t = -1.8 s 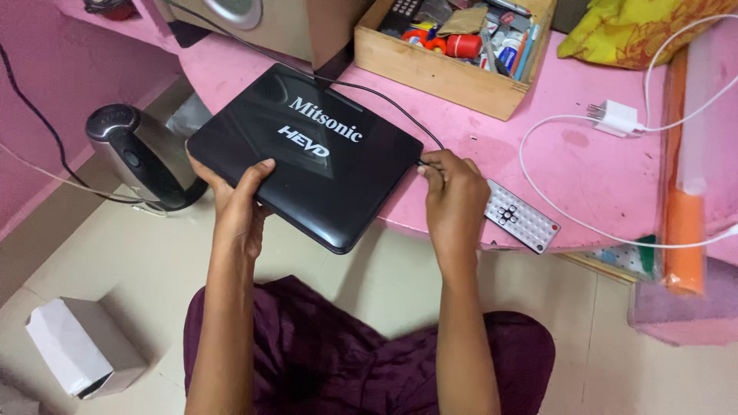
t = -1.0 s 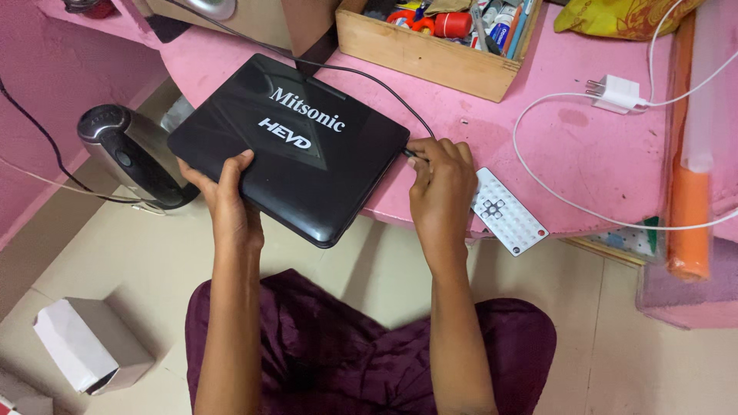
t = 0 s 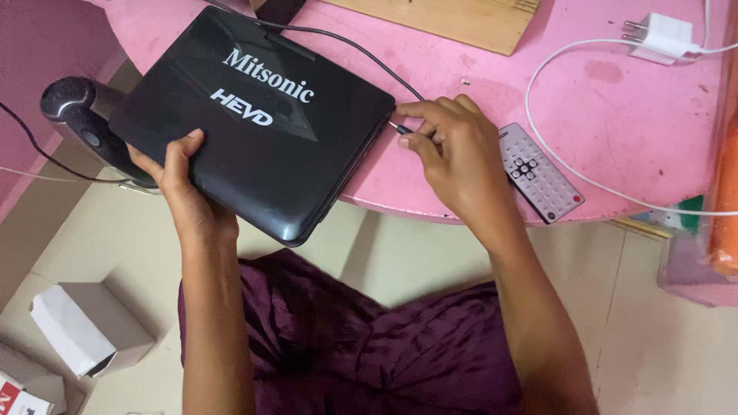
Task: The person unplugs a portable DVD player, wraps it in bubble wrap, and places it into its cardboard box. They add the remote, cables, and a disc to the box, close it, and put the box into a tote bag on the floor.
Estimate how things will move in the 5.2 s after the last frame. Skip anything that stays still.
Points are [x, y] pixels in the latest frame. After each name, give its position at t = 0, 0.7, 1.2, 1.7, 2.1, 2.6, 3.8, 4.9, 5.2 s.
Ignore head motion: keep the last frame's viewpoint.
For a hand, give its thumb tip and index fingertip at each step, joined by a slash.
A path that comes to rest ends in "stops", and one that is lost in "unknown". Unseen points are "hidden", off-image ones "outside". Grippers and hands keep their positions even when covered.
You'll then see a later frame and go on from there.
black portable DVD player: [254, 122] [257, 97] [267, 98] [273, 100] stops
black power cable: [340, 38] [344, 22] [360, 26] [359, 34] [361, 34] [362, 32] [361, 36] [336, 43] [341, 35]
left hand: [191, 139]/[129, 120] [197, 105]/[144, 86] [211, 109]/[154, 88] [219, 112]/[161, 95] [224, 114]/[160, 99] [227, 112]/[161, 102] [228, 111]/[163, 99] [222, 110]/[163, 89] [228, 113]/[166, 95]
right hand: [403, 136]/[402, 118] [374, 146]/[372, 126] [381, 144]/[380, 133] [392, 147]/[391, 129] [396, 142]/[394, 126] [398, 141]/[395, 123] [406, 137]/[406, 123] [428, 131]/[421, 110] [427, 123]/[430, 101]

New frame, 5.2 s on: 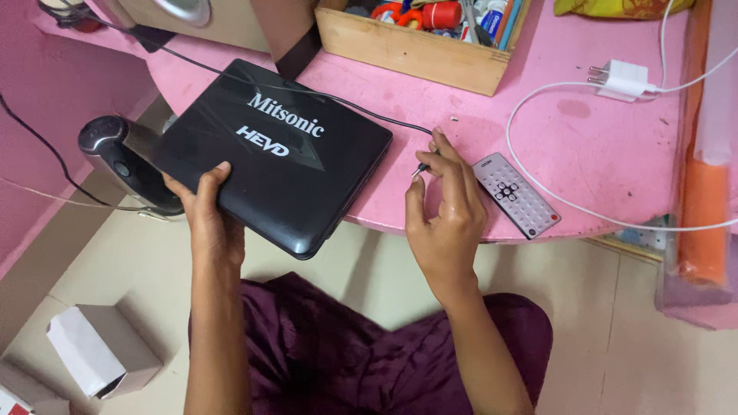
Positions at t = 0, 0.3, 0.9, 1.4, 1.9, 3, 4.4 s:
black portable DVD player: [272, 157] [278, 156] [283, 151] [287, 147] [256, 200] [209, 297] [215, 307]
black power cable: [332, 97] [329, 94] [335, 75] [304, 59] [279, 151] [227, 232] [229, 234]
left hand: [222, 170]/[162, 152] [227, 167]/[170, 147] [231, 172]/[204, 149] [237, 184]/[235, 162] [225, 230]/[247, 204] [200, 310]/[221, 284] [205, 313]/[226, 289]
right hand: [422, 178]/[424, 157] [418, 175]/[417, 155] [414, 174]/[415, 160] [394, 194]/[390, 170] [350, 254]/[372, 207] [278, 328]/[257, 301] [280, 343]/[263, 317]

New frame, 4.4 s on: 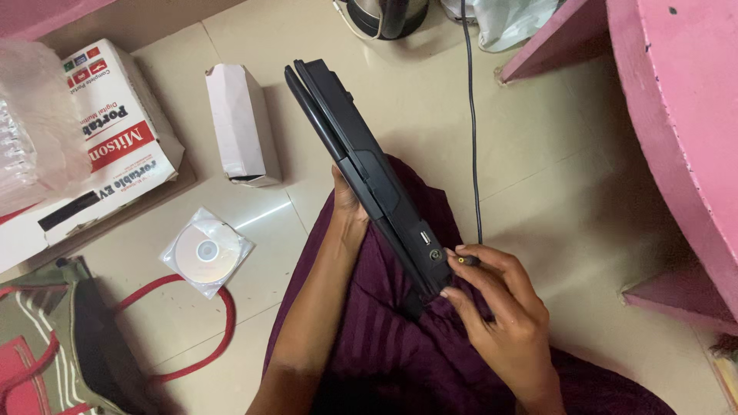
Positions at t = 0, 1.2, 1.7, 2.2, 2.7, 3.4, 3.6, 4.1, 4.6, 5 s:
black portable DVD player: [371, 182] [322, 135] [313, 133] [313, 131] [302, 149] [324, 158] [325, 156] [312, 160] [304, 157] [309, 154]
black power cable: [474, 138] [353, 54] [349, 46] [352, 48] [341, 44] [437, 84] [434, 87] [430, 97] [435, 97] [437, 103]
left hand: [338, 167]/[366, 158] [356, 151]/[355, 134] [355, 141]/[360, 140] [352, 142]/[356, 135] [357, 147]/[377, 128] [375, 152]/[410, 136] [375, 151]/[410, 135] [367, 153]/[399, 137] [354, 151]/[392, 134] [350, 153]/[394, 135]
right hand: [443, 289]/[450, 257] [310, 181]/[332, 129] [299, 172]/[321, 115] [301, 173]/[323, 115] [287, 233]/[312, 170] [428, 203]/[425, 193] [428, 202]/[425, 200] [430, 207]/[421, 212] [431, 209]/[422, 213] [433, 215]/[426, 219]

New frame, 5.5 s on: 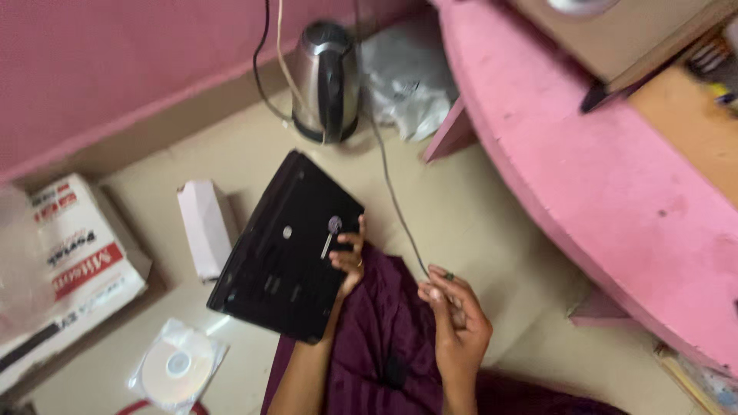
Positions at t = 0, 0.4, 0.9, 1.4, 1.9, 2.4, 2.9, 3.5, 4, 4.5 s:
black portable DVD player: [288, 248] [292, 248] [329, 226] [464, 255] [364, 274] [354, 223] [304, 240] [318, 251] [330, 258] [305, 335]
black power cable: [387, 179] [588, 111] [578, 104] [578, 104] [578, 104] [578, 104] hidden hidden hidden hidden
clear bubble wrap sleeve: [21, 259] [21, 259] [21, 259] [21, 259] [21, 259] [21, 259] outside [37, 256] [64, 249] [44, 226]
left hand: [322, 238]/[359, 218] [316, 231]/[365, 222] [333, 219]/[382, 201] [414, 254]/[398, 228] [330, 371]/[288, 320] [78, 291]/[35, 294] [69, 277]/[74, 273] [140, 252]/[115, 256] [178, 298]/[96, 294] [208, 342]/[161, 342]
right hand: [436, 291]/[433, 276] [671, 250]/[693, 248] [626, 238]/[644, 226] [542, 361]/[538, 316] [421, 308]/[391, 284] [387, 269]/[374, 266] [336, 263]/[345, 252] [356, 263]/[344, 268] [383, 268]/[364, 266] [372, 296]/[349, 300]

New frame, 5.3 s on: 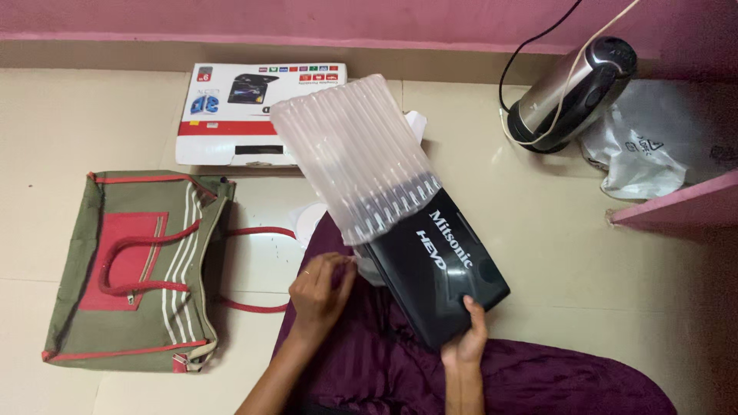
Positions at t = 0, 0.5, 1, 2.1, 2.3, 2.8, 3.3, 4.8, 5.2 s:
black portable DVD player: [429, 259] [418, 260] [409, 260] [424, 245] [428, 258] [368, 263] [362, 263] [354, 261] [349, 262]
clear bubble wrap sleeve: [355, 159] [338, 163] [328, 171] [383, 214] [379, 232] [370, 247] [355, 245] stops
left hand: [353, 261]/[345, 256] [385, 223]/[376, 187] [329, 213]/[266, 199] [274, 257]/[297, 228] [265, 257]/[288, 208] [321, 278]/[320, 265] [383, 251]/[369, 211] [373, 245]/[364, 207] [364, 243]/[356, 209]
right hand: [469, 299]/[462, 283] [443, 302]/[446, 281] [442, 303]/[446, 279] [525, 279]/[485, 238] [534, 290]/[488, 255] [463, 242]/[447, 213] [424, 245]/[426, 233] [444, 297]/[469, 285] [425, 297]/[447, 279]

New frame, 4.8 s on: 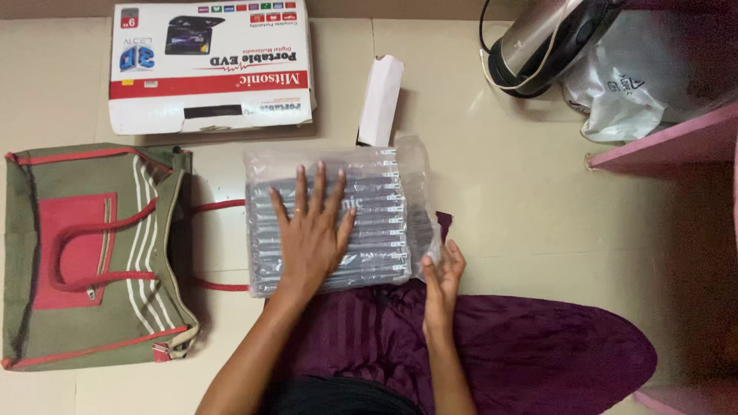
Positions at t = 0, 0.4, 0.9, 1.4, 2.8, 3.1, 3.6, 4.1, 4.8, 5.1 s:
black portable DVD player: [332, 228] [327, 229] [328, 228] [327, 223] [330, 289] [329, 291] [342, 288] [355, 276] [362, 273] [395, 209]
clear bubble wrap sleeve: [337, 217] [333, 216] [336, 215] [334, 212] [325, 271] [324, 273] [335, 267] [351, 263] [360, 259] [403, 190]
white and red Mitsonic cardboard box: [212, 67] [212, 67] [212, 67] [212, 67] [212, 67] [212, 67] [212, 67] [201, 57] [208, 60] [248, 82]
left hand: [351, 210]/[338, 170] [340, 209]/[329, 172] [351, 213]/[336, 171] [357, 213]/[349, 168] [299, 192]/[306, 165] [288, 218]/[281, 193] [297, 199]/[280, 190] [205, 139]/[179, 92] [173, 19]/[182, 0] [220, 52]/[203, 29]
right hand: [427, 256]/[450, 241] [408, 258]/[428, 237] [394, 267]/[396, 248] [383, 259]/[389, 238] [417, 233]/[414, 209] [441, 220]/[417, 220] [412, 219]/[399, 215] [415, 218]/[398, 216] [430, 230]/[415, 224] [509, 177]/[499, 162]

